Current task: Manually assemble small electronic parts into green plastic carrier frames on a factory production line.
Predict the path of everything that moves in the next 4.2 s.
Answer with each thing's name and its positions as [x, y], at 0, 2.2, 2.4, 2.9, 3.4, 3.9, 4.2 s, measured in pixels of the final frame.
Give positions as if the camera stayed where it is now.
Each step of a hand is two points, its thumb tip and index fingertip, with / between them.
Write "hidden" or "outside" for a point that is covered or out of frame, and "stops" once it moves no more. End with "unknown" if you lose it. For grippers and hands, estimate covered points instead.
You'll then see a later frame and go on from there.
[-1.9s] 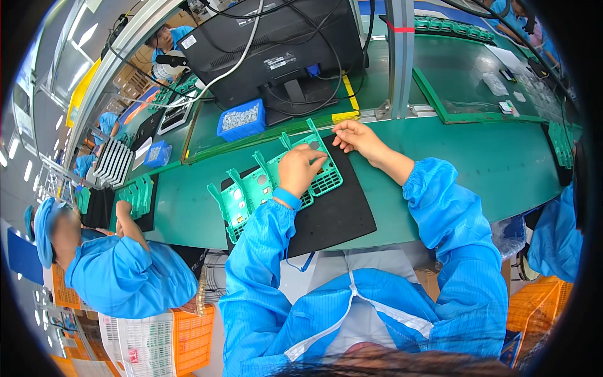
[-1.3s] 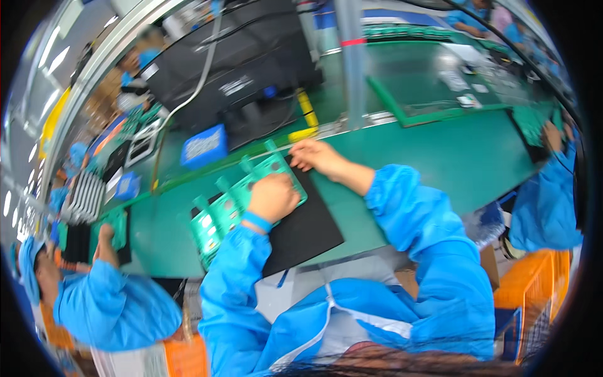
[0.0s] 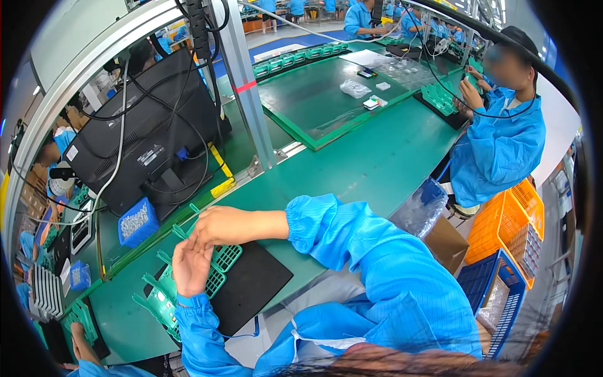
left hand: [184, 240]/[198, 229] [205, 262]/[202, 259] [204, 262]/[202, 259] [205, 263]/[203, 261] [213, 268]/[209, 273] [169, 266]/[179, 251] [171, 267]/[191, 252]
right hand: [210, 249]/[204, 250] [207, 225]/[202, 224] [207, 226]/[203, 225] [208, 227]/[203, 226] [207, 227]/[203, 226] [202, 247]/[197, 244] [200, 263]/[195, 261]

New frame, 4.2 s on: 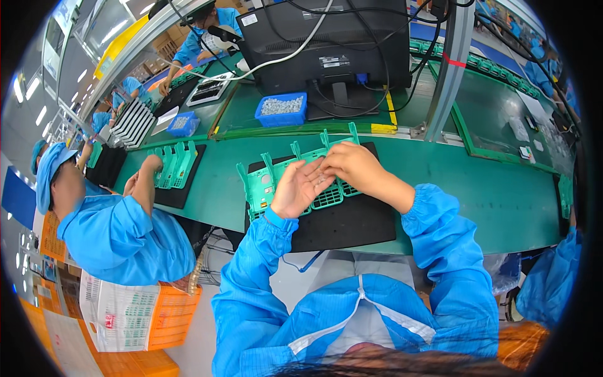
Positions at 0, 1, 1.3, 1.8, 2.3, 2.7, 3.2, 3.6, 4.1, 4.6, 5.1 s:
tiny gray component: hidden [320, 168] [322, 173] [319, 177] [301, 179] [303, 181] hidden hidden hidden hidden hidden
left hand: [302, 160]/[325, 160] [317, 176]/[314, 164] [320, 181]/[318, 170] [313, 181]/[313, 174] [297, 184]/[297, 180] [300, 186]/[300, 182] [304, 197]/[302, 194] [273, 169]/[294, 164] [282, 174]/[307, 170] [291, 177]/[306, 170] [303, 187]/[301, 177]
right hand: [330, 174]/[326, 169] [327, 168]/[323, 166] [327, 169]/[327, 165] [326, 172]/[325, 166] [330, 169]/[324, 163] [329, 169]/[324, 164] [329, 170]/[323, 164] [317, 182]/[312, 177] [312, 189]/[306, 184] [313, 180]/[308, 174] [313, 175]/[311, 170]

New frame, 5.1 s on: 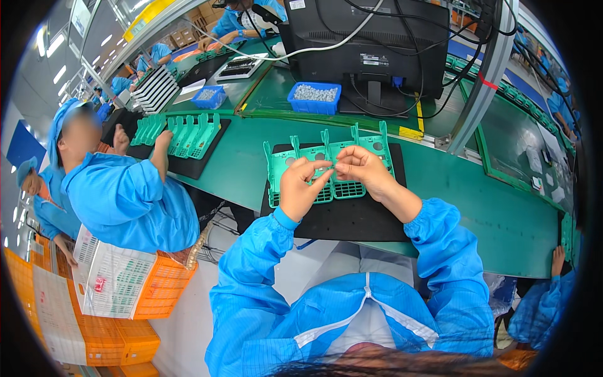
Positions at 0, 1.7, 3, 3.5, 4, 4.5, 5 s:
black tray with four green plastic frames: [337, 189] [337, 189] [335, 196] [488, 215] [518, 228] stops
black tray with four green plastic frames: [193, 143] [193, 143] [193, 143] [221, 144] [219, 150] [308, 176] [331, 174]
tiny gray component: [334, 166] [298, 174] hidden hidden hidden hidden hidden
left hand: [329, 174]/[328, 165] [296, 178]/[295, 176] [261, 203]/[267, 192] [234, 189]/[222, 175] [241, 184]/[241, 167] [373, 223]/[392, 207] [411, 218]/[410, 210]
right hand: [341, 165]/[339, 160] [345, 168]/[340, 165] [409, 167]/[412, 147] [528, 207]/[530, 193] [507, 176]/[507, 160] [411, 172]/[408, 150] [391, 153]/[388, 133]

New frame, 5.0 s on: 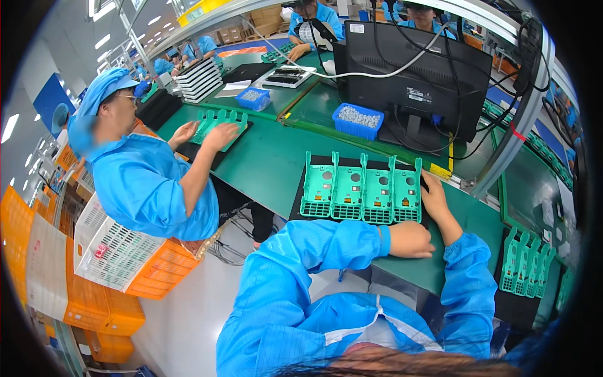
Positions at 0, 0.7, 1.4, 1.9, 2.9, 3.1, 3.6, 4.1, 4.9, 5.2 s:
tiny gray component: hidden hidden hidden hidden [414, 179] [414, 179] [416, 185] [416, 194] hidden hidden
left hand: [428, 251]/[429, 244] [394, 165]/[404, 179] [391, 160]/[410, 168] [392, 162]/[411, 172] [408, 183]/[409, 176] [408, 183]/[410, 176] [409, 188]/[412, 183] [412, 196]/[412, 194] [412, 204]/[411, 202] [411, 203]/[412, 200]
right hand: [421, 188]/[421, 167] [462, 256]/[484, 282] [378, 278]/[359, 283] [413, 190]/[408, 182] [419, 179]/[414, 180] [419, 179]/[414, 180] [435, 167]/[432, 166] [426, 174]/[423, 172] stops

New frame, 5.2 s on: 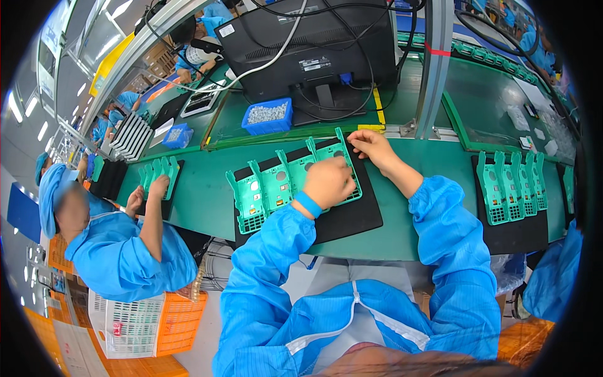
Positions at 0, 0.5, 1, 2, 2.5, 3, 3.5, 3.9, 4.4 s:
tiny gray component: hidden hidden [330, 149] [333, 154] [319, 178] [320, 181] hidden hidden hidden
left hand: [347, 178]/[347, 173] [310, 144]/[337, 146] [324, 154]/[325, 146] [329, 161]/[329, 153] [315, 182]/[316, 177] [316, 184]/[317, 179] [318, 198]/[313, 196] [306, 170]/[313, 167] [287, 170]/[313, 162]
right hand: [352, 142]/[348, 139] [335, 176]/[328, 171] [338, 151]/[336, 148] [339, 150]/[339, 144] [342, 147]/[338, 144] [342, 148]/[336, 145] [336, 152]/[331, 149] [331, 158]/[327, 153] [320, 195]/[311, 191]

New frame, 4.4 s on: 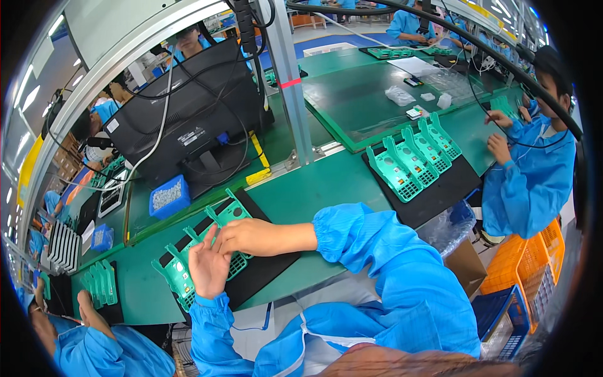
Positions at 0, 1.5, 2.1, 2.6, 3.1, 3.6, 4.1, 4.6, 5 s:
tiny gray component: hidden [231, 247] [205, 258] [211, 256] [212, 255] hidden hidden hidden hidden
left hand: [197, 243]/[217, 227] [229, 254]/[227, 248] [204, 263]/[201, 259] [211, 260]/[209, 257] [212, 260]/[209, 257] [214, 266]/[213, 262] [186, 261]/[186, 251] [174, 198]/[170, 192] [183, 196]/[180, 190]
right hand: [235, 253]/[226, 253] [235, 246]/[231, 237] [238, 241]/[229, 238] [240, 243]/[230, 240] [240, 244]/[230, 240] [241, 244]/[230, 241] [240, 261]/[235, 260] [260, 290]/[248, 293] [260, 289]/[246, 292]

